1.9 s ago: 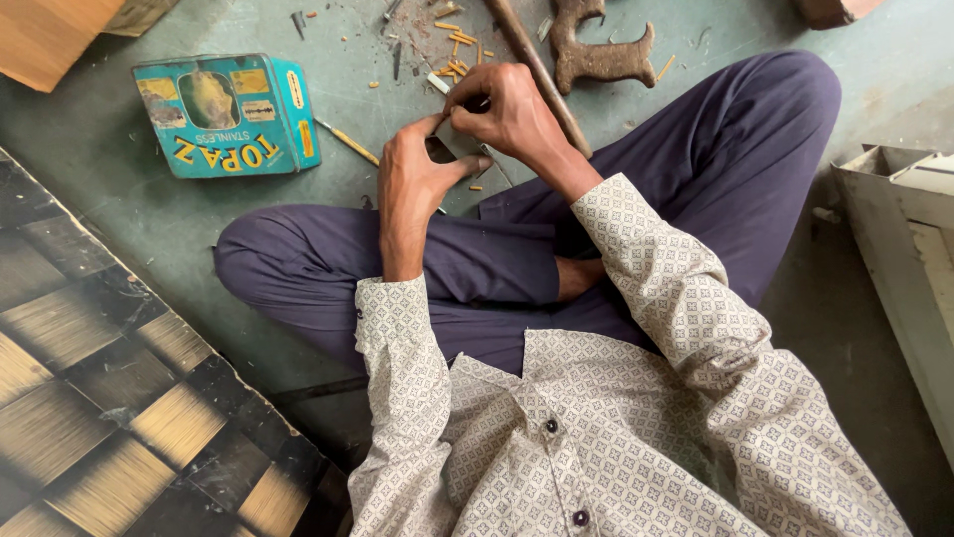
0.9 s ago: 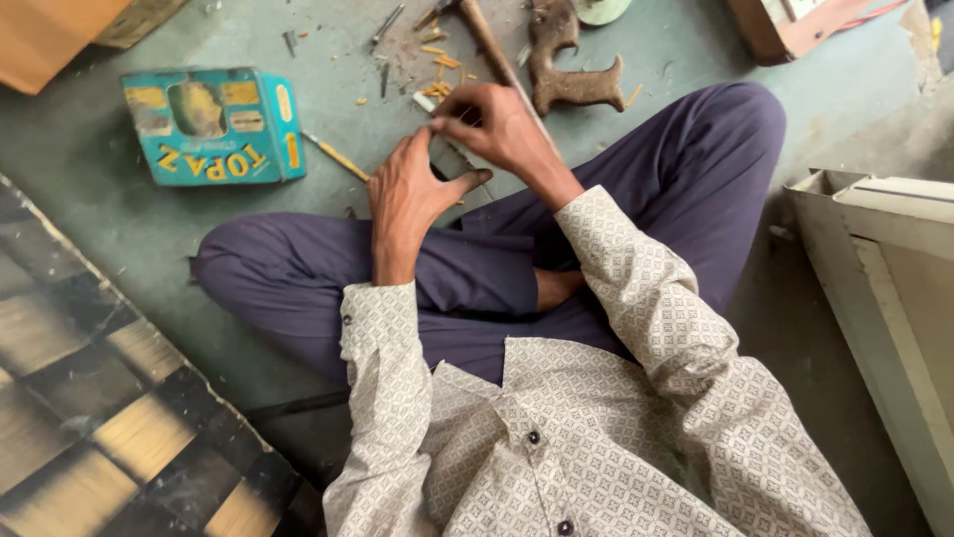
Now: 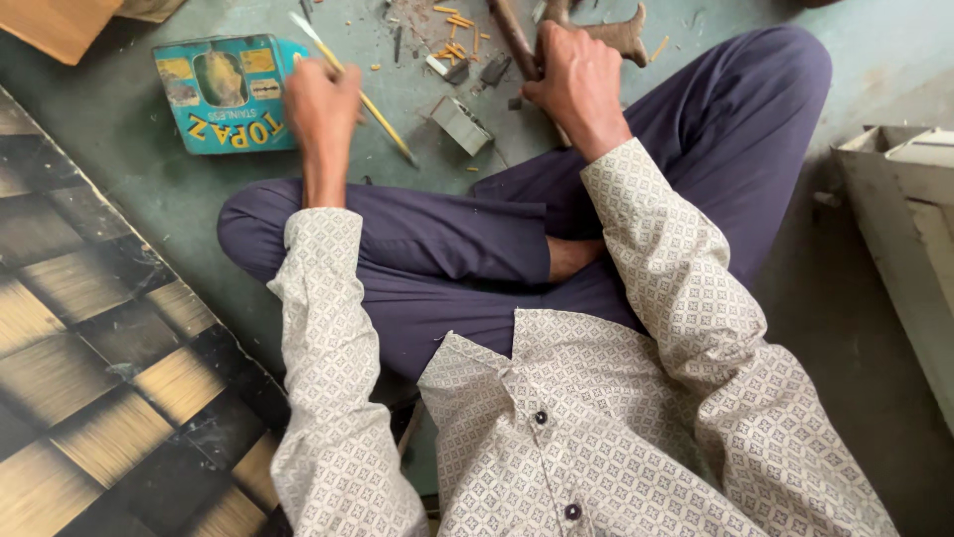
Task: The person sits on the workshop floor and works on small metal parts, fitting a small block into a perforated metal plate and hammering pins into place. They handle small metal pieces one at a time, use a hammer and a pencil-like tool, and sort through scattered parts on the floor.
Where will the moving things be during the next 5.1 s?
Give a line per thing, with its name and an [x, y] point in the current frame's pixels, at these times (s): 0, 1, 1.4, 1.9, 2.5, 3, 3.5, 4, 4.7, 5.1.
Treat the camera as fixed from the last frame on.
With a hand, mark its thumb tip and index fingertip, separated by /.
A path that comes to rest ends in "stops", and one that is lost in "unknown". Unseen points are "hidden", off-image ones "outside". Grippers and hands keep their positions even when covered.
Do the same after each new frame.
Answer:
wooden-handled hammer: [516, 42] [503, 46] [508, 26] [423, 28] [412, 27] [425, 22] [446, 21] [569, 28] [425, 24] [432, 26]
yellow pencil-like tool: [355, 90] [340, 48] [341, 27] [357, 26] [383, 40] [387, 36] [374, 25] [356, 68] [350, 15] [344, 25]
left hand: [349, 66]/[345, 87] [323, 26]/[323, 29] [344, 18]/[333, 18] [361, 25]/outside [368, 22]/[347, 1] [371, 22]/outside [379, 16]/[368, 10] [352, 24]/[333, 18] [363, 15]/[358, 3] [356, 14]/[356, 15]
right hand: [524, 89]/[548, 56] [507, 70]/[525, 54] [499, 39]/[507, 43] [468, 63]/[499, 78] [471, 46]/[487, 71] [479, 31]/[488, 75] [463, 41]/[494, 68] [545, 3]/[540, 33] [461, 54]/[497, 77] [457, 49]/[509, 73]

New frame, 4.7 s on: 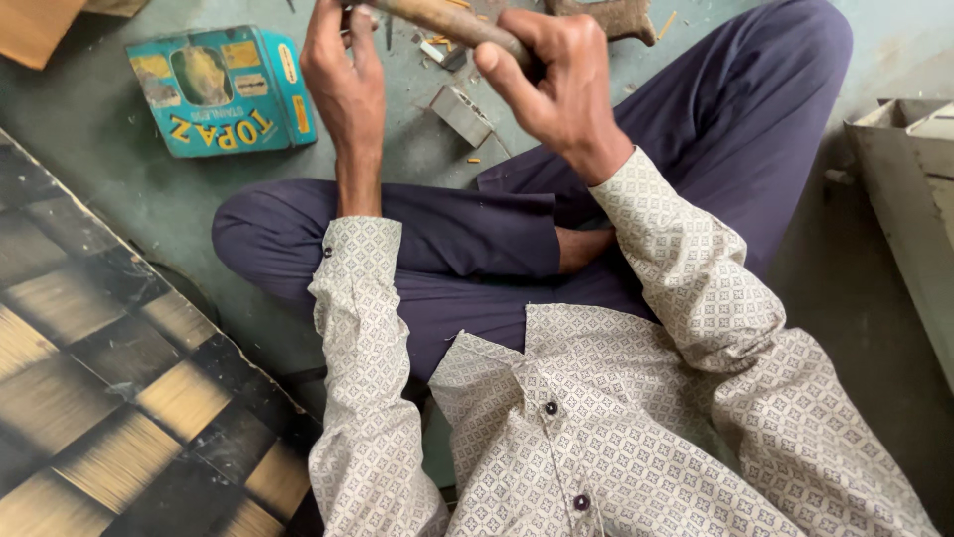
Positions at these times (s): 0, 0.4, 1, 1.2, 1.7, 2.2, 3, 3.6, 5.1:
wooden-handled hammer: [444, 19] [456, 19] [506, 14] [491, 14] [494, 14] [495, 10] outside outside [415, 6]
yellow pencil-like tool: [350, 6] [345, 17] [352, 7] [370, 12] [390, 23] [386, 22] outside [328, 10] hidden
left hand: [362, 5]/outside [355, 4]/[354, 5] [335, 3]/outside [354, 3]/[359, 4] [382, 8]/[388, 7] [388, 13]/[396, 15] outside [353, 9]/[343, 12] [309, 147]/[293, 133]
right hand: [475, 47]/[510, 69] [470, 41]/[523, 64] [522, 45]/[532, 38] [502, 38]/[526, 36] [497, 30]/[513, 22] [495, 28]/[533, 37] outside outside [457, 62]/[487, 34]

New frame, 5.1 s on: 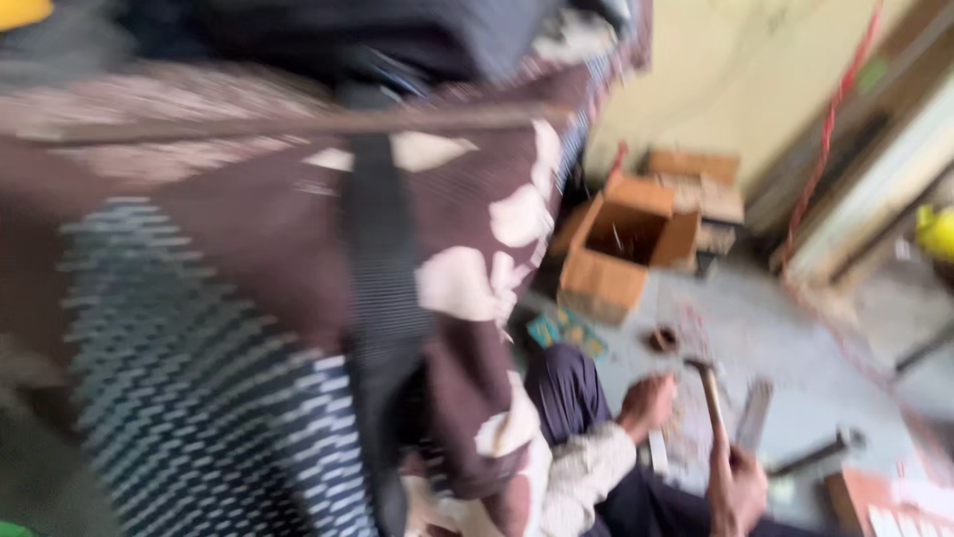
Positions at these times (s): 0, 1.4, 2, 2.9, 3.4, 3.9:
wooden-handled hammer: [714, 406] [722, 444] [708, 435] [726, 373] [726, 382] [718, 375]
yellow pencil-like tool: hidden [683, 412] [675, 404] [653, 301] stops
left hand: [683, 381]/[682, 374] [687, 415]/[681, 413] [682, 408]/[679, 405] [661, 303]/[664, 308] stops
right hand: [717, 431]/[722, 443] [724, 463]/[725, 495] [722, 464]/[727, 494] [718, 379]/[717, 383] [719, 389]/[714, 403] [715, 385]/[727, 392]

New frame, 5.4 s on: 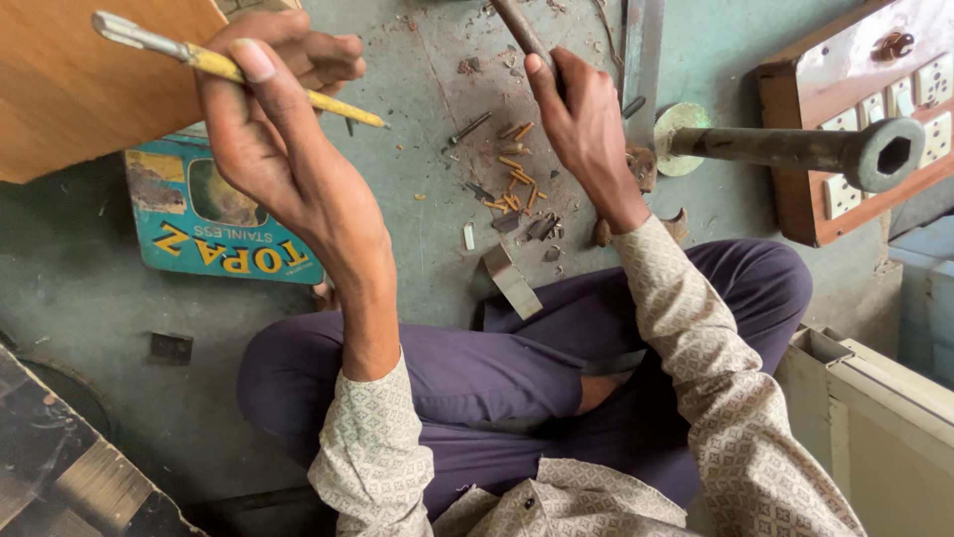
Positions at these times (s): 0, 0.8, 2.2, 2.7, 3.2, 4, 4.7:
wooden-handled hammer: [516, 25] [543, 18] [551, 16] [537, 16] [525, 16] [577, 12] [581, 8]
right hand: [531, 55]/[556, 92] [553, 41]/[551, 78] [566, 44]/[535, 69] [543, 38]/[529, 65] [533, 39]/[513, 66] [588, 24]/[565, 74] [583, 11]/[613, 71]

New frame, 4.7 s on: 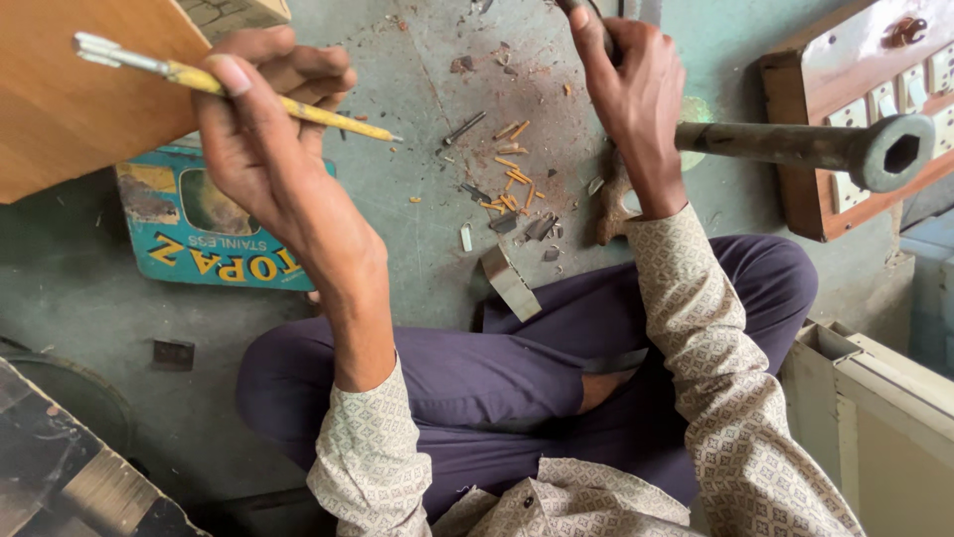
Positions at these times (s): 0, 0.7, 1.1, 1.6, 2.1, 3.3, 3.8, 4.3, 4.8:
wooden-handled hammer: [578, 7] [623, 24] [568, 16] [573, 18] [580, 18] [570, 9] [560, 9] [558, 9] [546, 20]
yellow pencil-like tool: [243, 91] [242, 91] [244, 94] [246, 92] [246, 90] [245, 92] [247, 89] [246, 89] [263, 81]
left hand: [225, 68]/[285, 49] [222, 76]/[284, 60] [220, 72]/[285, 54] [221, 72]/[286, 54] [224, 73]/[287, 55] [221, 74]/[282, 61] [222, 74]/[285, 59] [221, 72]/[287, 58] [242, 67]/[291, 28]
right hand: [580, 11]/[613, 71] [606, 5]/[616, 59] [565, 26]/[596, 63] [559, 13]/[601, 72] [564, 8]/[600, 67] [577, 9]/[565, 41] [573, 22]/[551, 48] [560, 10]/[544, 35] [554, 38]/[560, 61]

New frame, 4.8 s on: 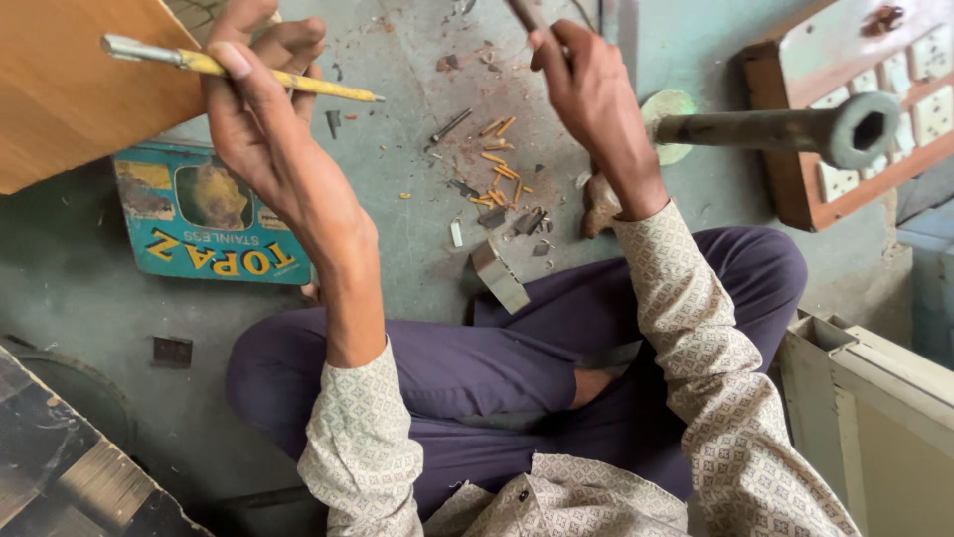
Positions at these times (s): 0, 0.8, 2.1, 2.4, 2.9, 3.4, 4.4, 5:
wooden-handled hammer: [528, 16] [600, 64] [583, 105] [513, 113] [591, 128] [608, 127] [643, 96] [501, 134]
yellow pencil-like tool: [246, 72] [350, 53] [406, 58] [402, 51] [427, 60] [436, 70] [417, 69] [313, 49]
left hand: [225, 57]/[274, 22] [361, 42]/[361, 30] [435, 58]/[433, 56] [447, 60]/[438, 51] [451, 65]/[444, 59] [464, 68]/[454, 56] [404, 53]/[403, 53] [300, 51]/[321, 33]
right hand: [535, 33]/[544, 57] [628, 113]/[613, 139] [622, 184]/[602, 196] [601, 191]/[610, 198] [651, 224]/[637, 233] [655, 228]/[642, 240] [670, 149]/[650, 187] [546, 199]/[573, 190]

